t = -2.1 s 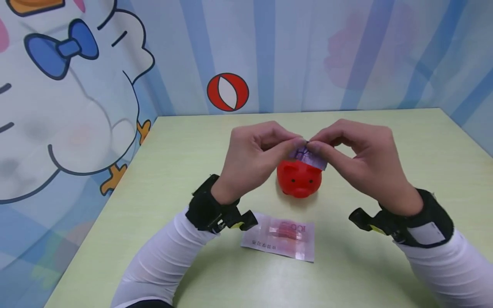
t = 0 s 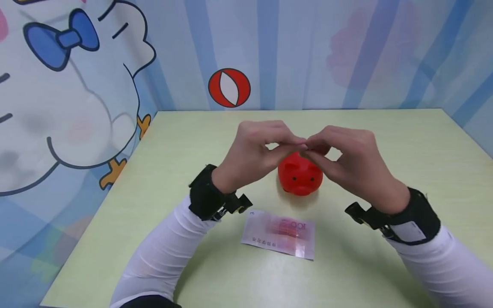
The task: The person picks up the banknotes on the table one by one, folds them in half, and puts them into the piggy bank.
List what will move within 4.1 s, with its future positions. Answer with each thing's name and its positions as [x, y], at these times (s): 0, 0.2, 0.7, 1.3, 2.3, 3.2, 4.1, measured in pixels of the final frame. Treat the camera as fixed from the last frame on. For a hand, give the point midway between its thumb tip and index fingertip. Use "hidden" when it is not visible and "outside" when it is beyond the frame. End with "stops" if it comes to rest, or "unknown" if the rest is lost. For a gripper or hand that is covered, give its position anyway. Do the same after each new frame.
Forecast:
purple banknote: [303, 147] [300, 137] [314, 141] hidden hidden hidden hidden
pink 100 banknote: [278, 234] [278, 234] [278, 234] [278, 234] [278, 234] [276, 233] [279, 219]
left hand: [299, 148] [298, 136] [296, 150] [299, 156] [297, 153] [266, 208] [267, 207]
right hand: [300, 153] [297, 144] [304, 138] [295, 145] [301, 160] [284, 218] [291, 208]

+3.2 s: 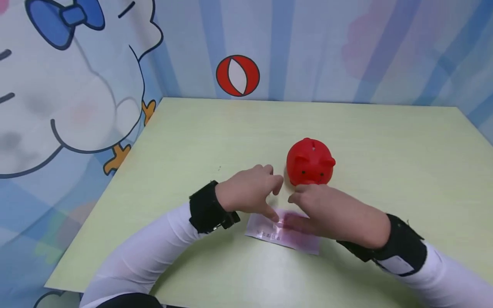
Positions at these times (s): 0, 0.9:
pink 100 banknote: [283, 230] [286, 216]
right hand: [291, 215] [298, 205]

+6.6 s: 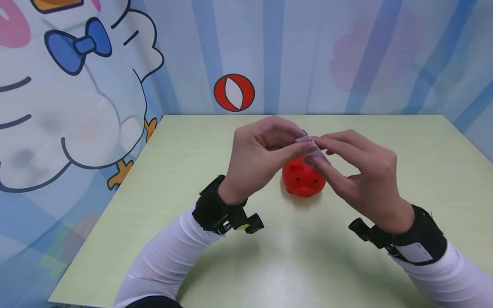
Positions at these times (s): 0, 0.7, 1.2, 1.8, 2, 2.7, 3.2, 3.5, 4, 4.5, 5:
pink 100 banknote: [311, 148] [314, 159] [317, 161] [314, 148] [318, 148] [307, 134] [318, 143] [318, 138] [320, 139] [309, 146] hidden
left hand: [301, 142] [304, 144] [311, 151] [308, 146] [310, 147] [306, 143] [307, 147] [305, 148] [303, 159] stops
right hand: [306, 150] [316, 149] [317, 149] [316, 149] [316, 150] [314, 151] [311, 151] [311, 133] [310, 141] [300, 151] [299, 151]

